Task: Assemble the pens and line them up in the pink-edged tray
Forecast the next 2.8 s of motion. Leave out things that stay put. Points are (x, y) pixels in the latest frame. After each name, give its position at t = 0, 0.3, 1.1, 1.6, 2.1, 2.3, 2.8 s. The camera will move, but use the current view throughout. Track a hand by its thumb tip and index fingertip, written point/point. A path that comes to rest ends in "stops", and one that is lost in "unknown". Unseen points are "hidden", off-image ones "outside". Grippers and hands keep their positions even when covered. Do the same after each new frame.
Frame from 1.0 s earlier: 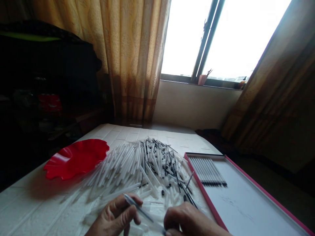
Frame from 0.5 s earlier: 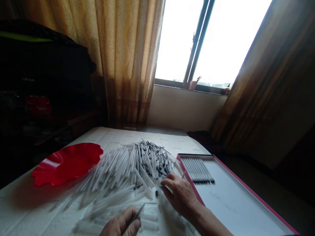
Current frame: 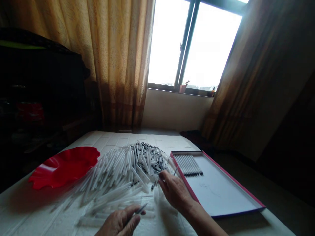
translucent pen with black refill: (138, 213) (138, 216) (144, 227) (145, 226) (145, 226) (146, 221) (146, 218)
small clear pen tip: (159, 180) (164, 201) hidden hidden hidden hidden hidden
right hand: (159, 183)/(158, 184) (161, 200)/(159, 200) (153, 228)/(146, 227) (149, 227)/(150, 233) (148, 226)/(150, 234) (147, 221)/(151, 230) (149, 204)/(155, 227)

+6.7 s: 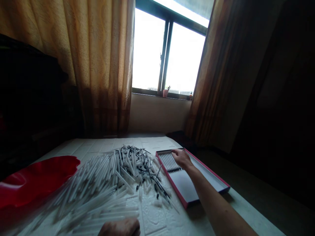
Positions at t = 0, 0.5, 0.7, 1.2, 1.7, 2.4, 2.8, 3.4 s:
translucent pen barrel: hidden hidden hidden hidden hidden (123, 192) (118, 210) (132, 206)
thin black ink refill: hidden hidden hidden hidden hidden hidden (146, 187) (144, 178)
right hand: (169, 154)/(170, 152) (139, 174)/(141, 172) (142, 175)/(143, 174) (148, 168)/(147, 167) (135, 170)/(138, 171) (131, 193)/(131, 199) (138, 183)/(135, 172) (142, 170)/(155, 151)

